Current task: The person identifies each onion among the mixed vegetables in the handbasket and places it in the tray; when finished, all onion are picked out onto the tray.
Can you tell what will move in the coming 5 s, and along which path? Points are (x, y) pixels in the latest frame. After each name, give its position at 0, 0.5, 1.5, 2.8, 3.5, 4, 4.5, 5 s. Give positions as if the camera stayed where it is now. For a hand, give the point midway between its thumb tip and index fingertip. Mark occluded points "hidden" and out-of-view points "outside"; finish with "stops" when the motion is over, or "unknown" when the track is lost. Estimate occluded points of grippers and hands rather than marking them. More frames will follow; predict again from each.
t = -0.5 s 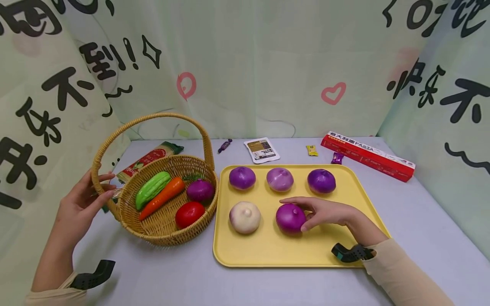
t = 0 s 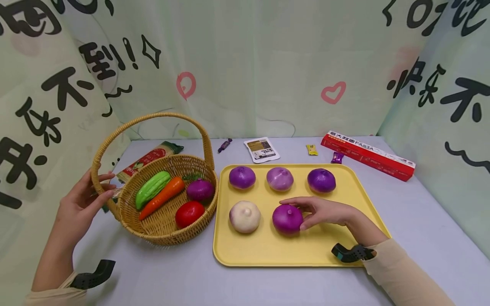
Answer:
purple onion: (288, 219) (274, 227) stops
right hand: (295, 214) (297, 211) (304, 191) (283, 173) (232, 171) (202, 171) (192, 171) (190, 170)

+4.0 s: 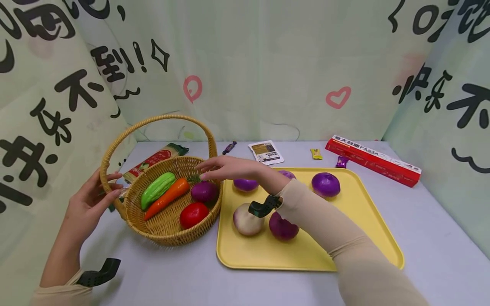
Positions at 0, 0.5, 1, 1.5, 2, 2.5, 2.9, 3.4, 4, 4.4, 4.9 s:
purple onion: (204, 192) (204, 192) (204, 192) (197, 191) (195, 191) (188, 195) (185, 197) (181, 197) (179, 198) (179, 196) (185, 187)
right hand: (207, 172) (197, 172) (195, 171) (196, 172) (193, 185) (192, 192) (190, 195) (184, 199) (183, 201) (184, 198) (189, 187)

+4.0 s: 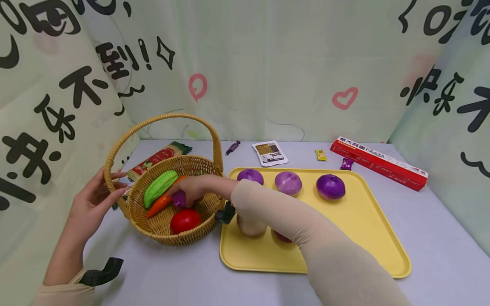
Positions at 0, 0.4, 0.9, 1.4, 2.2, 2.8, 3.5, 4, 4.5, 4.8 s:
purple onion: (182, 198) (183, 195) (189, 187) (198, 179) (216, 173) (243, 172) (289, 171) (315, 181) (328, 192) (335, 201)
right hand: (186, 201) (187, 198) (193, 187) (200, 178) (219, 172) (246, 170) (292, 168) (320, 177) (333, 188) (341, 197)

